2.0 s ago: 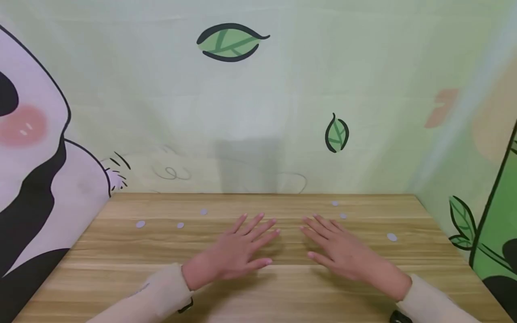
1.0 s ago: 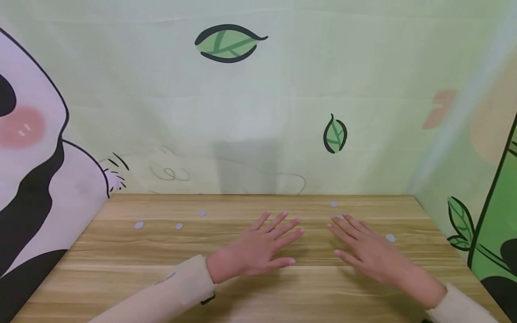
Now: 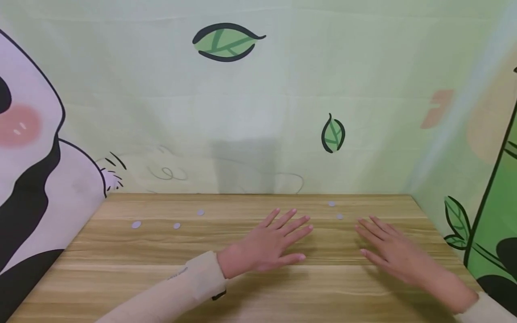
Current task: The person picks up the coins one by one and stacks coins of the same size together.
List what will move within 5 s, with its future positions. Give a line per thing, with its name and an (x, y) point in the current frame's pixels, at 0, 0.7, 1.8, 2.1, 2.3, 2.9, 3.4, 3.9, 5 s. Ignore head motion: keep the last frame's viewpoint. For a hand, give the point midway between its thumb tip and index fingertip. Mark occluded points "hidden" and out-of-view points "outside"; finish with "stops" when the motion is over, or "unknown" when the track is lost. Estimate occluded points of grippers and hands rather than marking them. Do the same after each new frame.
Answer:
left hand: (302, 235) (316, 228) (334, 227) (340, 226) unknown
right hand: (347, 233) (361, 229) (387, 225) (390, 225) (388, 225) (382, 227) (377, 228) stops

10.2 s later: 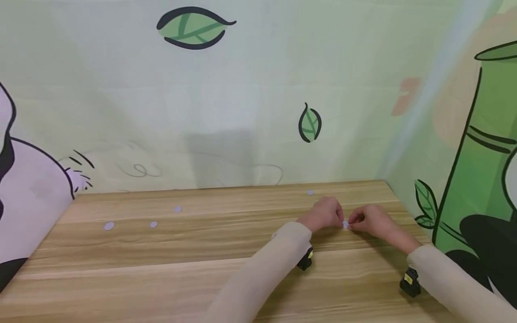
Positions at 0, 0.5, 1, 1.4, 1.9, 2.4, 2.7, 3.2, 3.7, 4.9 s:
large silver coin: (346, 224) (342, 224) (335, 223) (331, 224) (323, 225) (314, 224) (307, 224) (302, 224) (298, 225) (267, 225)
left hand: (332, 219) (329, 219) (323, 218) (319, 219) (311, 219) (303, 218) (297, 218) (293, 219) (287, 220) (259, 220)
right hand: (339, 221) (336, 220) (330, 221) (326, 220) (317, 220) (310, 219) (303, 218) (299, 219) (293, 220) (265, 220)

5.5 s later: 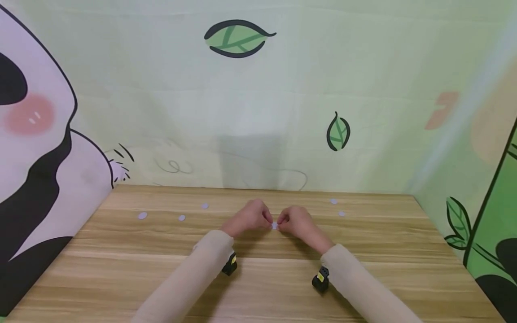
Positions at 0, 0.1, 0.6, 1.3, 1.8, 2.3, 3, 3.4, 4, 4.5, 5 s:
large silver coin: (275, 225) (272, 224) (260, 222) (256, 220) stops
left hand: (268, 220) (266, 220) (254, 217) (250, 215) (250, 215) (249, 215) (249, 215) (250, 215) (249, 215) (242, 211) (216, 204)
right hand: (274, 220) (272, 220) (261, 218) (258, 216) stops

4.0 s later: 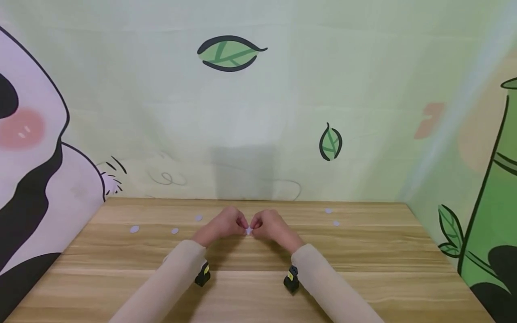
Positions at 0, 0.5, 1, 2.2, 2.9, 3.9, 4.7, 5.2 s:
left hand: (244, 226) (236, 221) (210, 215) (166, 214) (145, 220) (143, 222) stops

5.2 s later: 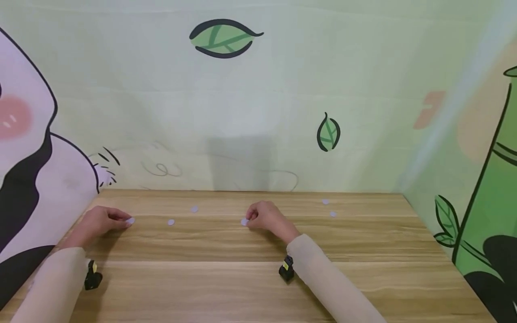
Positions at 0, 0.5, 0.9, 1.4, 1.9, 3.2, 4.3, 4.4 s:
large silver coin: (130, 221) (131, 221) (131, 221) (131, 221) (133, 221) (158, 212) (191, 213) (191, 213)
left hand: (140, 216) (139, 217) (140, 217) (140, 217) (142, 218) (164, 208) (192, 209) (193, 210)

